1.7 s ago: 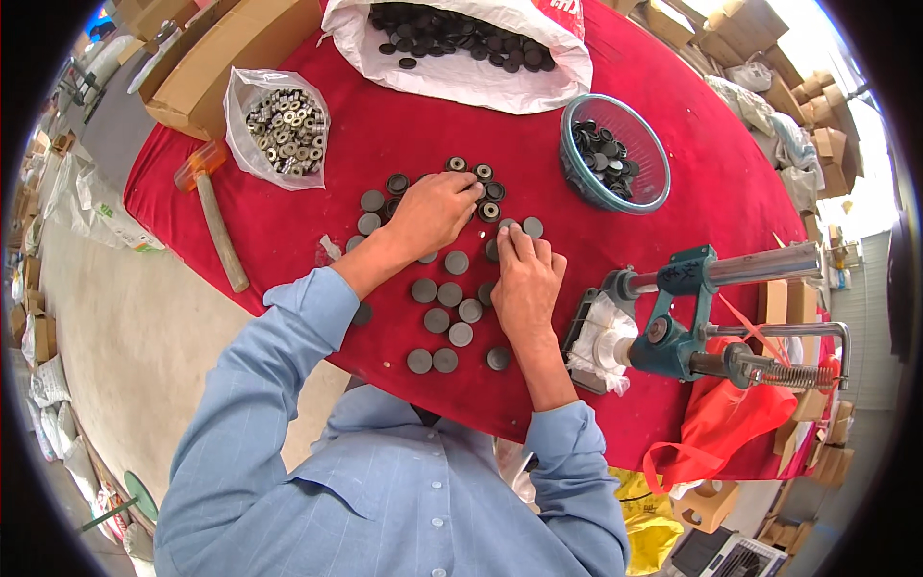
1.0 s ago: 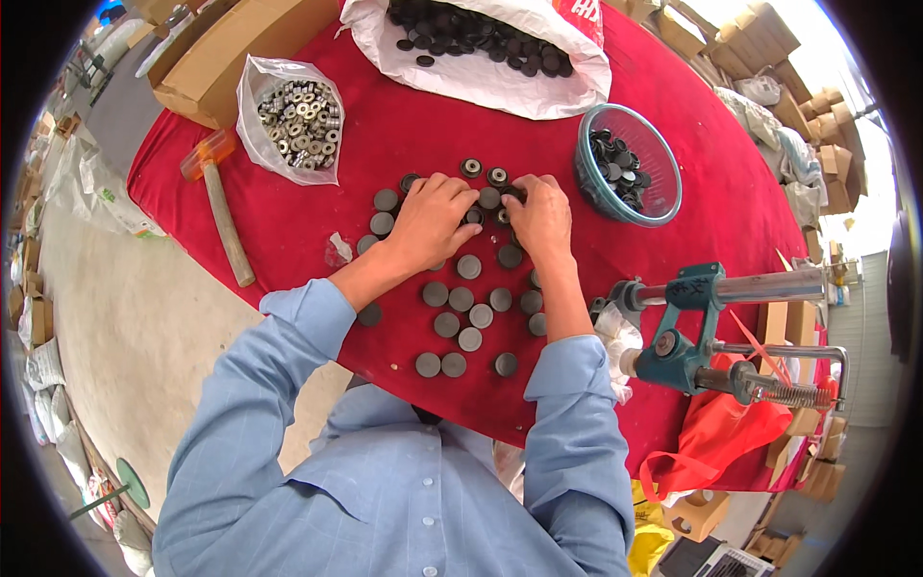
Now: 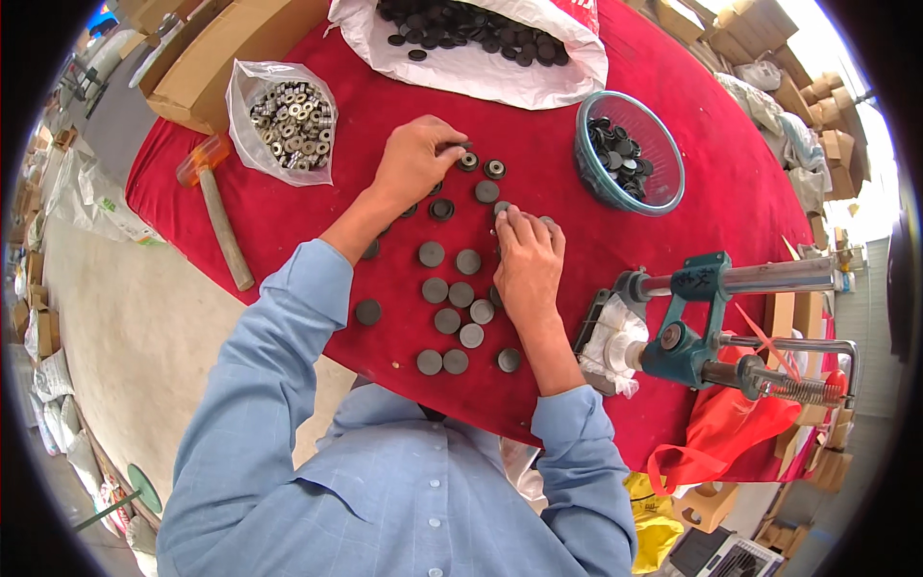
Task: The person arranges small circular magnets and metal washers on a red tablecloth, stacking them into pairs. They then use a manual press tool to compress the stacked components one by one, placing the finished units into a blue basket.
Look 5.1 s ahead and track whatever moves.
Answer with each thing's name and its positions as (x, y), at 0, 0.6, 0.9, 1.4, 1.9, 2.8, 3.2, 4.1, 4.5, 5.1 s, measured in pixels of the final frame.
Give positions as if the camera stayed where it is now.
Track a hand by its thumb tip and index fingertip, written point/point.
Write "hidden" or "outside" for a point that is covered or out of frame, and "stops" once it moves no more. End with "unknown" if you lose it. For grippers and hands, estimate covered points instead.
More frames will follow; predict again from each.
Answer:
dark round disc: (456, 361) (456, 361) (456, 361) (456, 361) (456, 361) (456, 361) (456, 361) (456, 361) (461, 286) hidden
grey round disc: (472, 335) (472, 335) (472, 335) (472, 335) (472, 335) (472, 335) (472, 335) (472, 335) (486, 288) hidden
grey round disc: (482, 312) (482, 312) (482, 312) (482, 312) (482, 312) (482, 312) (482, 312) (482, 312) (481, 261) hidden
dark round disc: (467, 261) (467, 261) (467, 261) (467, 261) (467, 261) (467, 261) (467, 261) (467, 261) (464, 237) hidden
dark round disc: (456, 149) (474, 156) (472, 161) (476, 161) (476, 161) (476, 161) (476, 161) (476, 161) (476, 161) hidden
dark round disc: (441, 209) (441, 209) (441, 209) (442, 209) (522, 159) (500, 167) (500, 167) (500, 167) (500, 167) (463, 165)
left hand: (461, 152)/(465, 140) (464, 165)/(476, 153) (446, 180)/(471, 161) (388, 164)/(393, 147) (412, 213)/(419, 168) (434, 196)/(440, 167) (483, 174)/(470, 165) (426, 361)/(385, 260) (446, 285)/(406, 197) (452, 214)/(441, 151)
right hand: (505, 240)/(505, 214) (500, 243)/(502, 215) (500, 238)/(500, 216) (434, 219)/(444, 206) (515, 159)/(516, 146) (526, 183)/(524, 151) (557, 334)/(558, 314) (462, 347)/(552, 288) (462, 288)/(536, 226) (474, 183)/(467, 152)

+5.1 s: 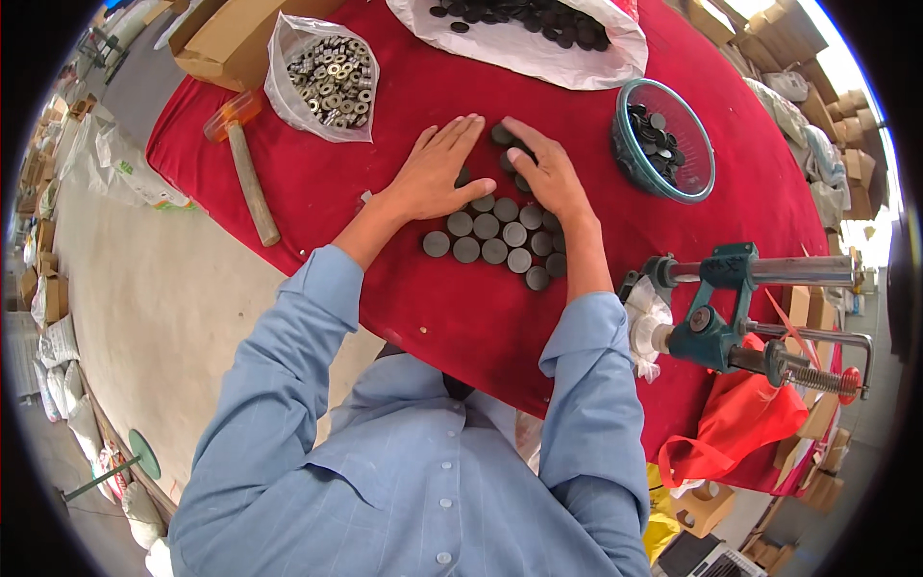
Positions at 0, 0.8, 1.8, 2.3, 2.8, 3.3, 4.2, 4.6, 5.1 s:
left hand: (487, 183)/(478, 121) (479, 225)/(491, 170) (461, 258)/(482, 227) (498, 302)/(521, 266) (523, 288)/(538, 248) (518, 290)/(531, 253) (494, 203)/(494, 158) (493, 203)/(493, 158) (419, 243)/(430, 204)
right hand: (510, 154)/(505, 123) (593, 251)/(610, 221) (559, 269)/(568, 233) (573, 274)/(594, 236) (571, 282)/(583, 244) (545, 280)/(550, 255) (558, 280)/(568, 245) (565, 279)/(573, 245) (571, 274)/(578, 242)

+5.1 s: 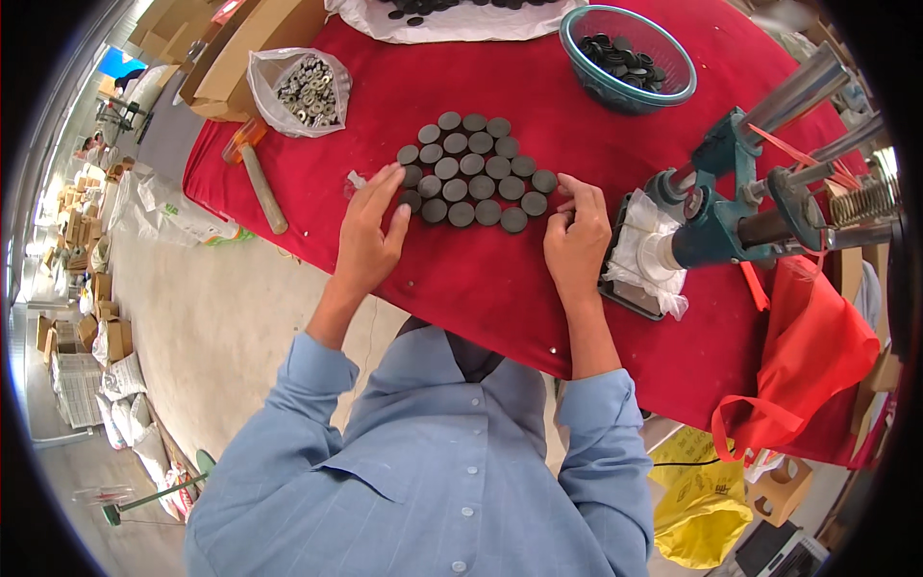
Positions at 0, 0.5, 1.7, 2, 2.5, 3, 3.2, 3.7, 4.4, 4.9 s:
left hand: (402, 208)/(403, 170) (433, 264)/(433, 219) (510, 291)/(517, 233) (509, 291)/(515, 237) (434, 250)/(415, 199) (430, 249)/(418, 198) (427, 247)/(415, 194) (421, 230)/(408, 175) (426, 240)/(436, 195) (428, 225)/(439, 194)

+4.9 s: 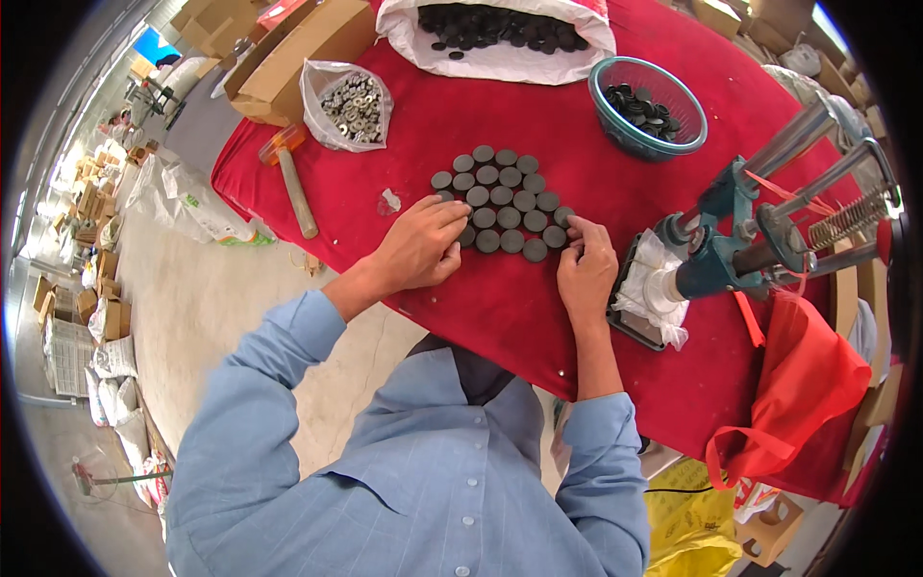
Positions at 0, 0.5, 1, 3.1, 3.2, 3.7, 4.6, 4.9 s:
left hand: (454, 249)/(466, 221) (474, 266)/(484, 222) (494, 251)/(501, 202) (546, 207)/(554, 173) (530, 191)/(541, 159) (447, 257)/(435, 214) (450, 260)/(443, 224) (446, 260)/(438, 228)
right hand: (573, 248)/(570, 219) (571, 250)/(569, 220) (571, 252)/(569, 221) (595, 234)/(604, 204) (593, 231)/(603, 200) (575, 215)/(580, 181) (577, 202)/(566, 180) (587, 207)/(578, 175)

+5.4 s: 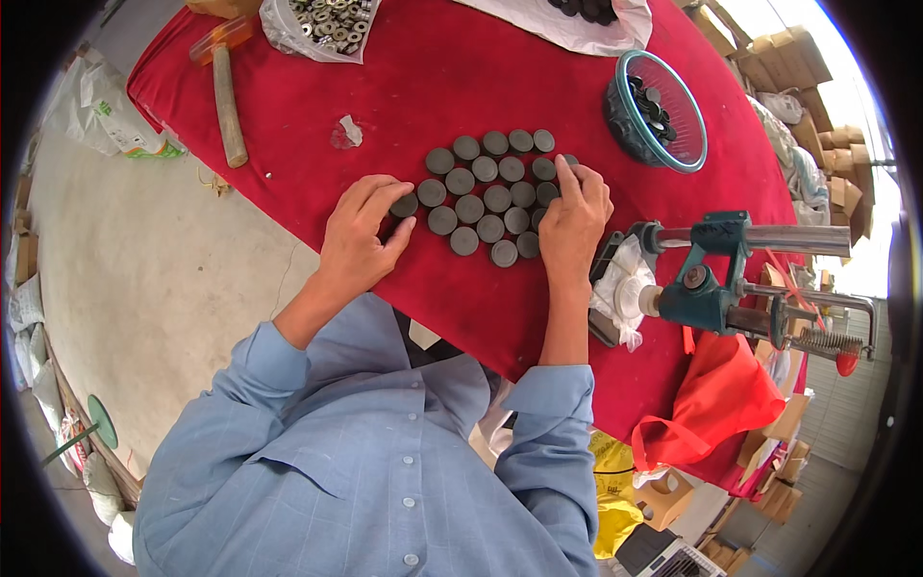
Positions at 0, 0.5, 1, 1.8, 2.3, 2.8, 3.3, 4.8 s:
left hand: (404, 220)/(408, 187) (403, 219)/(411, 190) (406, 227)/(428, 196) unknown
right hand: (556, 197)/(555, 163) (555, 192)/(548, 164) (528, 196)/(518, 168) (558, 241)/(569, 212) (557, 245)/(570, 216) (551, 173)/(553, 145) (527, 170)/(519, 149) (473, 270)/(484, 237)

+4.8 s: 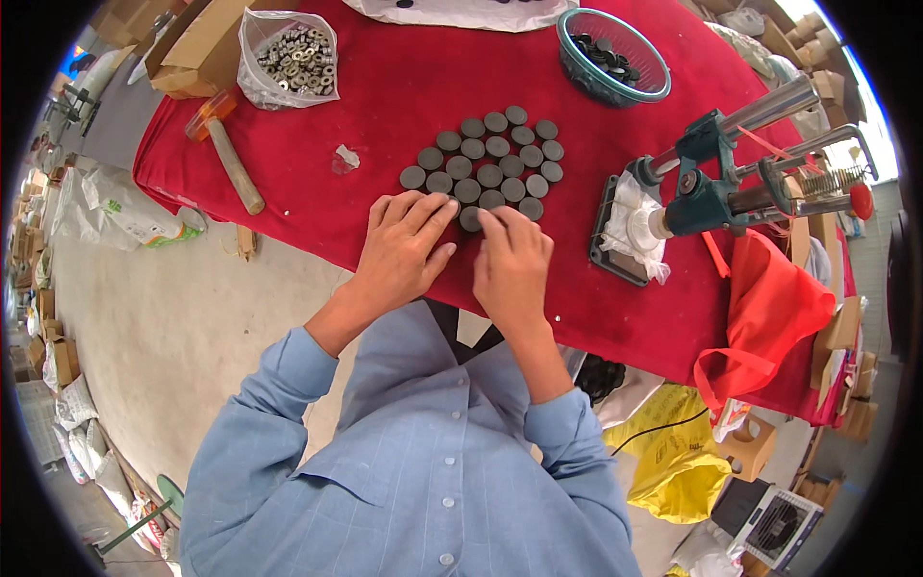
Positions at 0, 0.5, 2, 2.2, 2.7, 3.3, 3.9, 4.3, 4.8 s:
left hand: (445, 250)/(453, 204) (470, 235)/(475, 192) (479, 239)/(487, 186) (482, 237)/(489, 190) (469, 224)/(483, 186) (439, 218)/(425, 152) (411, 211)/(392, 159) (443, 231)/(415, 153) (472, 234)/(439, 144)
right hand: (488, 249)/(487, 214) (537, 261)/(543, 232) (501, 246)/(522, 203) (496, 245)/(516, 203) (505, 243)/(541, 196) (516, 216)/(549, 172) (492, 187)/(510, 155) (540, 207)/(571, 166) (539, 244)/(568, 205)

